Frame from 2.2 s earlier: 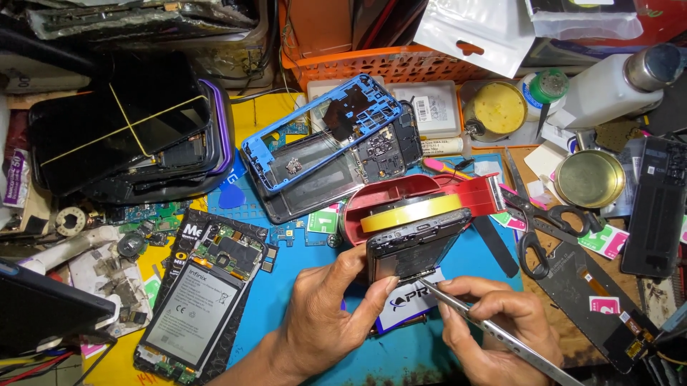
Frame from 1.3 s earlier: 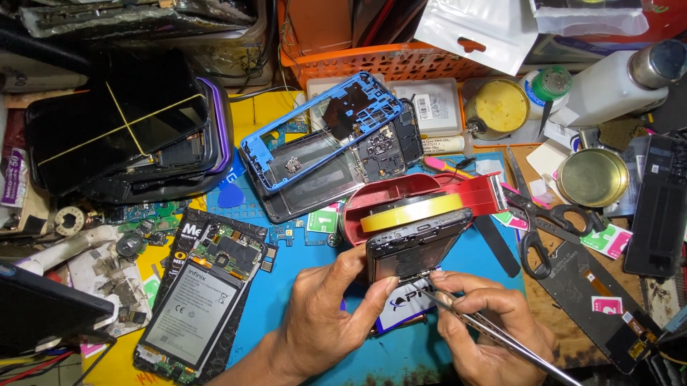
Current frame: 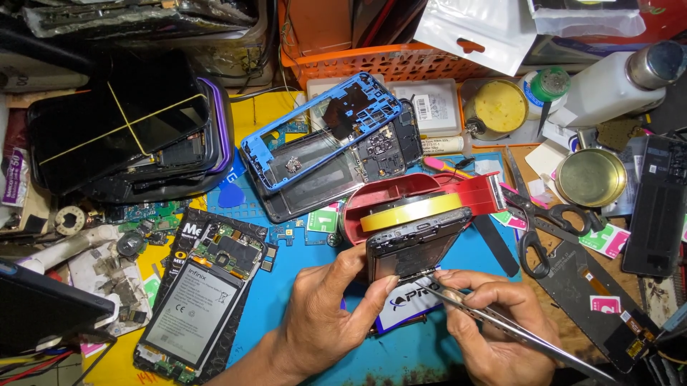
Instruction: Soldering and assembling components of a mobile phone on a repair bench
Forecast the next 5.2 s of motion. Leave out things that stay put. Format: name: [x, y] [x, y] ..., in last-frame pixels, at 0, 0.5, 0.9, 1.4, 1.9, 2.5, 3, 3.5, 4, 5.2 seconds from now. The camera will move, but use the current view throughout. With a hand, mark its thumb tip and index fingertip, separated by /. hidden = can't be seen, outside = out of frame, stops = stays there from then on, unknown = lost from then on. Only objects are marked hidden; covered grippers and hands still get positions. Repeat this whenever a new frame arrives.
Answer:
opened phone with exposed black battery: [414, 246] [415, 247] [415, 245] [415, 246] [415, 246] [414, 245] [384, 261] [392, 285] [370, 326] [399, 332]
perforated metal tweezers: [513, 329] [480, 334] [482, 337] [487, 331] [480, 331] [529, 332] [510, 292] [524, 268] [524, 268] [495, 275]
left hand: [391, 282]/[374, 256] [391, 282]/[375, 255] [391, 282]/[371, 254] [391, 283]/[365, 249] [391, 281]/[376, 253] [391, 284]/[377, 250] [392, 297]/[370, 273] [407, 312]/[402, 296] [414, 363]/[369, 251] [450, 384]/[414, 282]
right hand: [456, 304]/[471, 301] [438, 302]/[459, 304] [440, 310]/[458, 312] [437, 301]/[452, 297] [433, 298]/[445, 300] [484, 308]/[501, 306] [529, 282]/[515, 263] [422, 340]/[469, 273] [414, 355]/[445, 276] [543, 288]/[524, 256]

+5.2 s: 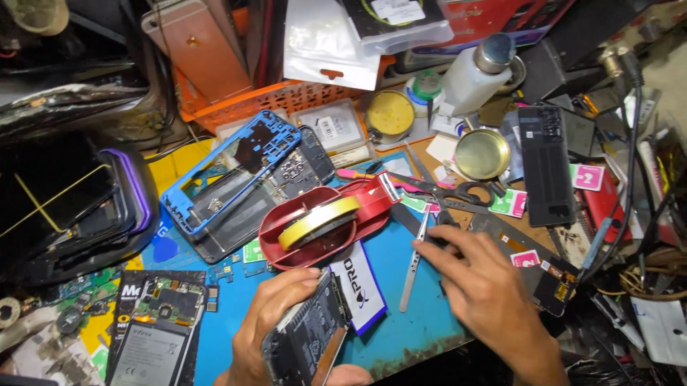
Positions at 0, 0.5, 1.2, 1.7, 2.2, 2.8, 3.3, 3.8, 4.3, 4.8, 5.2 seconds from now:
opened phone with exposed black battery: [308, 332] [311, 317] [299, 315] [317, 338] [313, 337] [307, 338] stops
dark-handled blade tool: hidden hidden hidden [473, 211] [472, 283] [377, 312] stops
phone display panel with pink sticker: [526, 263] [526, 263] [507, 270] [492, 276] [516, 269] stops
left hand: [360, 366]/[315, 284] [306, 324]/[308, 279] [301, 325]/[300, 276] [368, 365]/[311, 279] [364, 382]/[310, 282] [354, 385]/[306, 285] stops
right hand: [451, 260]/[426, 237] [455, 265]/[435, 251] [461, 209]/[465, 197] [486, 222]/[472, 206] [455, 277]/[452, 255] [354, 313]/[354, 303] [351, 313]/[342, 297] [351, 313]/[341, 295] [352, 313]/[340, 292] stops

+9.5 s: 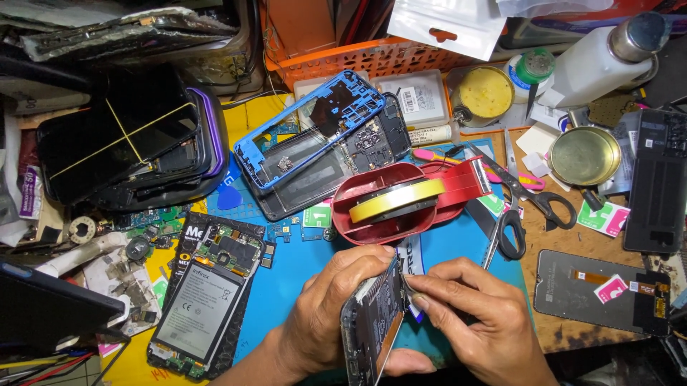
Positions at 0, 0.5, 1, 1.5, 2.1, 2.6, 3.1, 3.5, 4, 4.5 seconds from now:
right hand: [418, 299]/[407, 276] [417, 300]/[406, 276] [417, 302]/[406, 278] [418, 303]/[406, 277] [418, 301]/[407, 278] [417, 301]/[406, 278] [420, 299]/[407, 276] [424, 298]/[420, 282] [432, 299]/[422, 257] [415, 297]/[413, 275]

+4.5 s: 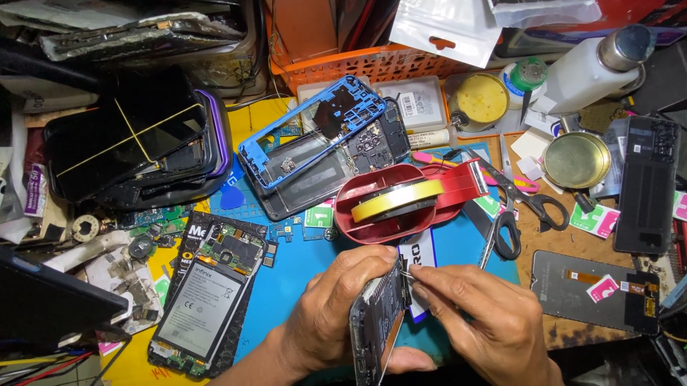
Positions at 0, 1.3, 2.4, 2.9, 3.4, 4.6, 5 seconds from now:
opened phone with exposed black battery: [379, 320] [379, 319] hidden hidden [416, 328] [392, 327] [391, 324]
right hand: [416, 292]/[413, 271] [437, 292]/[417, 276] [447, 290]/[423, 260] unknown

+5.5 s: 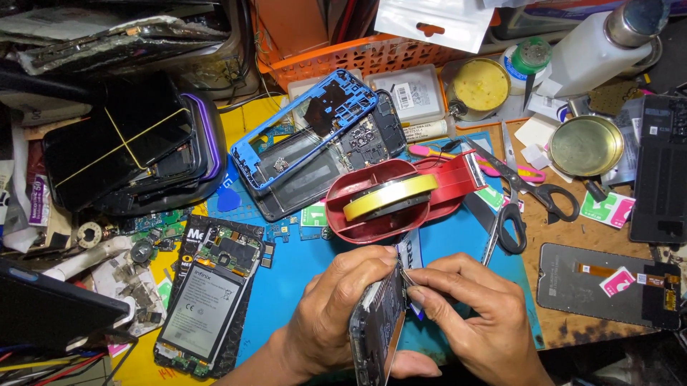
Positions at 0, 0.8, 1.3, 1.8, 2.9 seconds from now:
dark-handled blade tool: [441, 295] [441, 296] [442, 296] [442, 297] [510, 266]
left hand: [420, 359]/[387, 263] [421, 367]/[385, 263] [423, 371]/[384, 263] [423, 371]/[384, 263] [433, 384]/[387, 274]
right hand: [414, 292]/[407, 274] [413, 290]/[408, 275] [415, 293]/[407, 275] [413, 292]/[408, 274] [497, 265]/[487, 238]

